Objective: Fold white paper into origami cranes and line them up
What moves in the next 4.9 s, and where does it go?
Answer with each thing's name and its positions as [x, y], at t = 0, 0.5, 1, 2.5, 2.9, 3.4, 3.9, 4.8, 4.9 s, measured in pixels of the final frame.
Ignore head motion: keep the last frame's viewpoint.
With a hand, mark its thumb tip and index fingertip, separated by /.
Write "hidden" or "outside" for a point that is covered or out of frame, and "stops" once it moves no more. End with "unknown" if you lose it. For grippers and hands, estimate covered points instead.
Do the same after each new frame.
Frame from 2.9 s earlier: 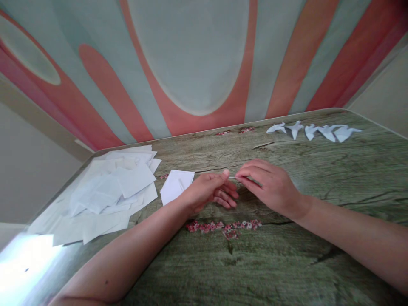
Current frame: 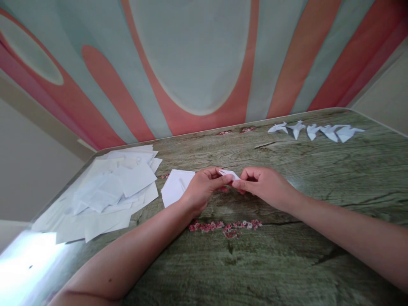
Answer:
small partly folded white paper crane: [231, 175] [226, 178] [230, 183] [231, 186] [232, 187] [237, 186] [235, 182] [233, 178] [232, 178]
left hand: [234, 176]/[231, 178] [233, 181]/[228, 176] [232, 185]/[236, 175] [234, 190]/[235, 175] [234, 192]/[236, 175] [237, 192]/[237, 177] [237, 188]/[236, 195] [239, 187]/[232, 186] [240, 187]/[236, 190]
right hand: [234, 181]/[241, 188] [238, 184]/[231, 184] [238, 186]/[233, 185] [236, 189]/[236, 190] [235, 187]/[238, 189] [236, 189]/[234, 180] [236, 184]/[234, 179] [237, 181]/[238, 184] [239, 181]/[239, 184]

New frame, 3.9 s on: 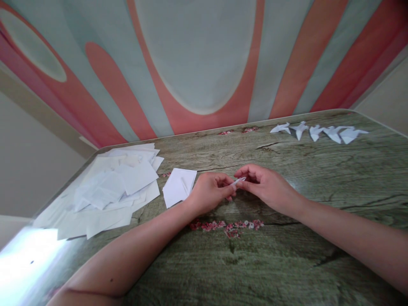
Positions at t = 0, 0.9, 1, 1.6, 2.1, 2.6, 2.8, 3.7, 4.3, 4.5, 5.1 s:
left hand: [238, 188]/[237, 195] [241, 186]/[234, 186] [242, 187]/[238, 189] [236, 180]/[243, 186] [238, 182]/[243, 186] [237, 180]/[244, 186] [239, 180]/[243, 187] [238, 180]/[234, 179] stops
right hand: [238, 184]/[236, 179] [239, 180]/[240, 184] [241, 180]/[241, 183] [244, 182]/[240, 184] [242, 181]/[240, 181] [242, 180]/[240, 181] [242, 180]/[241, 181] [240, 175]/[238, 177] [239, 179]/[237, 180] stops

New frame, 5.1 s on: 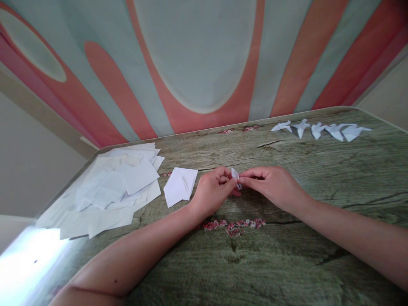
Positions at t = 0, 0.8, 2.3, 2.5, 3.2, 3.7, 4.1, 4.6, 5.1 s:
left hand: [239, 180]/[236, 181] [241, 182]/[236, 185] [240, 180]/[232, 174] [241, 182]/[235, 178] [237, 181]/[235, 177] [236, 179]/[234, 176] [237, 179]/[233, 172] [239, 179]/[236, 180] [238, 180]/[236, 182]
right hand: [239, 179]/[235, 181] [240, 181]/[241, 186] [238, 179]/[242, 174] [238, 181]/[239, 177] [239, 181]/[237, 180] [238, 180]/[236, 180] [238, 181]/[240, 185] [241, 176]/[239, 178] [240, 178]/[239, 182]

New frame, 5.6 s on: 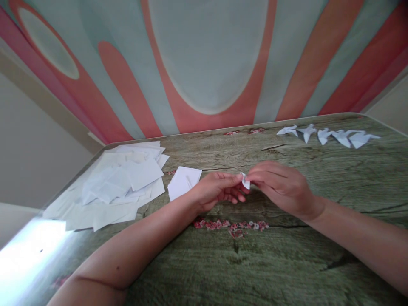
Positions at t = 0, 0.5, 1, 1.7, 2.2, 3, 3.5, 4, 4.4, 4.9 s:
left hand: [245, 176]/[247, 189] [247, 178]/[243, 186] [250, 183]/[245, 187] [246, 179]/[244, 185] [243, 180]/[241, 185] [242, 179]/[240, 186] [242, 179]/[241, 185] [244, 179]/[241, 177] [243, 177]/[240, 176] [243, 177]/[238, 175]
right hand: [255, 181]/[246, 183] [251, 184]/[245, 186] [248, 179]/[248, 183] [245, 177]/[246, 176] [245, 179]/[247, 184] [245, 179]/[246, 184] [243, 183]/[244, 188] [247, 177]/[244, 176] [247, 176]/[241, 173] [244, 182]/[243, 182]

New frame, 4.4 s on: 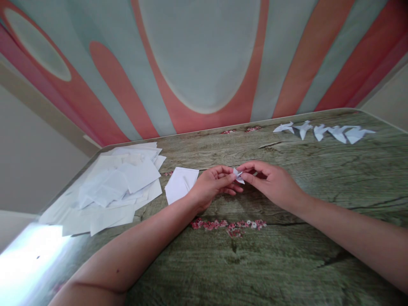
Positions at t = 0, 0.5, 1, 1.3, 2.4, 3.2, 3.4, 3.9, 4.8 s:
small partly folded white paper crane: [238, 176] [238, 181] [238, 174] [237, 174] [239, 184] [237, 185] [236, 185] stops
left hand: [239, 176]/[236, 176] [240, 177]/[235, 174] [241, 180]/[236, 177] [240, 178]/[237, 174] [243, 184]/[240, 185] [244, 184]/[239, 186] [245, 184]/[240, 185] [245, 181]/[239, 188] [246, 185]/[239, 189]
right hand: [243, 176]/[238, 173] [240, 181]/[240, 181] [241, 179]/[240, 179] [242, 177]/[240, 180] [243, 180]/[238, 174] [245, 180]/[245, 180] [245, 180]/[245, 181] [242, 180]/[242, 181] [242, 182]/[240, 183]

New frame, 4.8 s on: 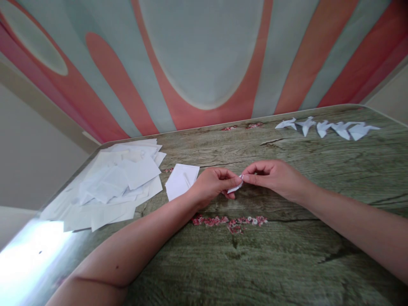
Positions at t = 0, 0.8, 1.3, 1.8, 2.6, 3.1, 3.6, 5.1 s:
small partly folded white paper crane: [236, 184] [238, 184] [238, 184] [237, 184] [236, 183] [236, 181] [237, 177] [237, 173]
left hand: [247, 181]/[239, 186] [247, 179]/[240, 185] [247, 180]/[241, 185] [246, 180]/[241, 185] [244, 179]/[241, 184] [243, 177]/[240, 180] [241, 172]/[239, 176] [242, 171]/[239, 175]

